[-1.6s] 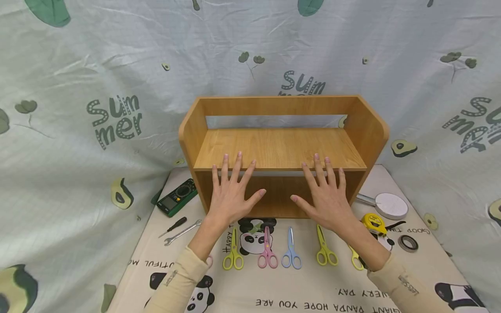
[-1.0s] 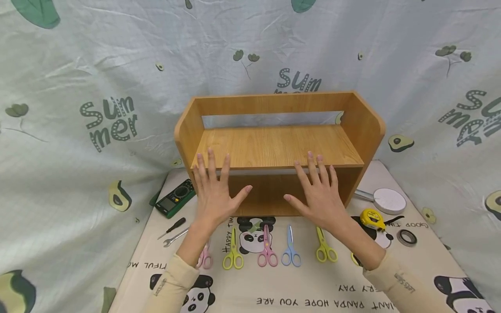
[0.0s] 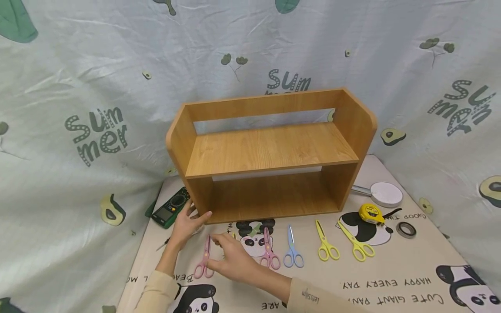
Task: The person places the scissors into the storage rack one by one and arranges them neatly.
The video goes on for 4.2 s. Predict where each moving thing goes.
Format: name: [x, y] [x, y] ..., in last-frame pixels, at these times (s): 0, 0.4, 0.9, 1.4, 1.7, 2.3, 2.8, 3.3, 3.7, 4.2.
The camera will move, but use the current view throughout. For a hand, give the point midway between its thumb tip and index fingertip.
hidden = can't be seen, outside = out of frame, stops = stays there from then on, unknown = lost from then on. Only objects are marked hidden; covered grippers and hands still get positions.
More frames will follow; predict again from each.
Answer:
pink scissors: [206, 260] [206, 260] [202, 257] [202, 257] [202, 257] [202, 258] [203, 258] [210, 255] [208, 235] [203, 186]
right hand: [203, 249] [201, 262] [200, 267] [204, 266] [203, 265] [202, 264] [201, 265] [208, 264] [209, 245] [200, 195]

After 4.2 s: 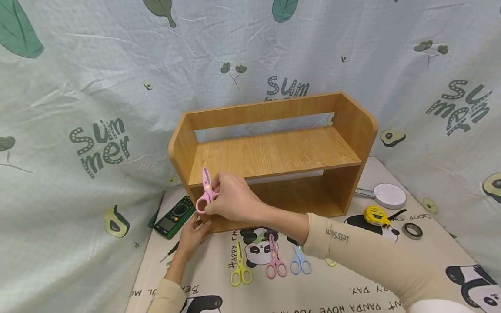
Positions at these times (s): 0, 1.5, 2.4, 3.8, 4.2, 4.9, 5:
pink scissors: [208, 192] [197, 174] [198, 173] [201, 169] stops
right hand: [205, 201] [198, 175] [196, 175] [233, 257] [241, 271] stops

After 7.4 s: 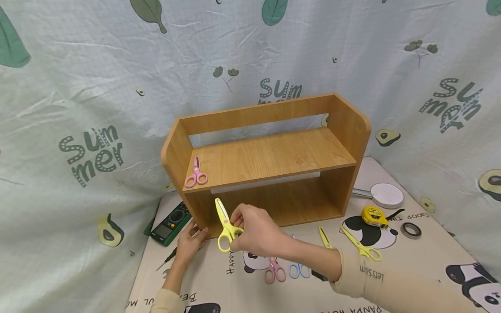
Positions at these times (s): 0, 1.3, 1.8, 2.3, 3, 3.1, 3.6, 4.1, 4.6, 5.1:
yellow scissors: [227, 227] [218, 168] [220, 168] stops
right hand: [230, 236] [217, 174] [220, 172] [221, 172] [224, 169] [224, 166] [239, 188] [261, 236] [270, 262] [273, 268]

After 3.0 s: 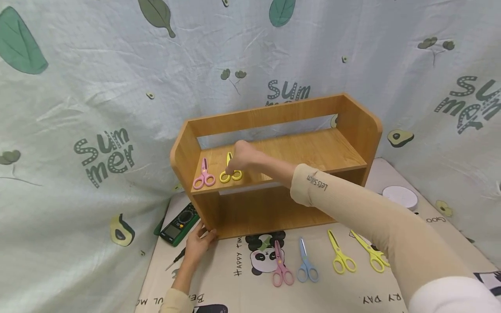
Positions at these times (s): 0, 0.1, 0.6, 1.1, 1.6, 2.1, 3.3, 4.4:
pink scissors: [281, 266] [281, 266] [281, 266] [281, 266] [279, 264] [280, 264] [278, 264] [274, 273]
right hand: [231, 170] [231, 168] [246, 190] [268, 238] [277, 265] [281, 270] [277, 272] [277, 273]

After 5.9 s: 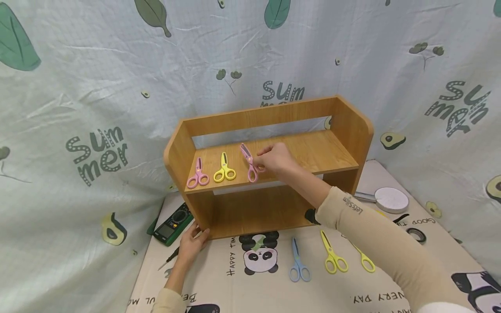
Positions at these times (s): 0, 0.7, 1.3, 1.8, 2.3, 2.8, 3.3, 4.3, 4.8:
right hand: [252, 161] [251, 165] [248, 163] [248, 159] [266, 179] [291, 240] [295, 264] [296, 270] [297, 270]

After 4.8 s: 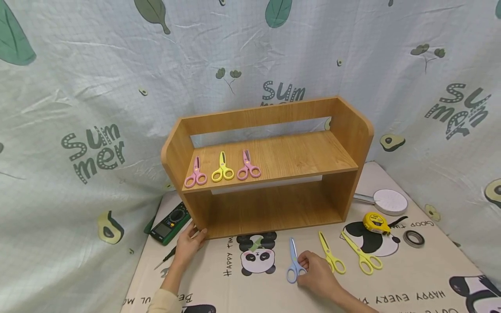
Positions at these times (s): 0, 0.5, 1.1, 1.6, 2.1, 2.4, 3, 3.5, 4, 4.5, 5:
blue scissors: [295, 263] [294, 263] [293, 247] [287, 216] [280, 182] [277, 167] [273, 163] stops
right hand: [295, 272] [295, 271] [294, 258] [290, 228] [283, 191] [278, 176] [274, 169] [276, 166] [276, 167] [282, 162] [301, 179]

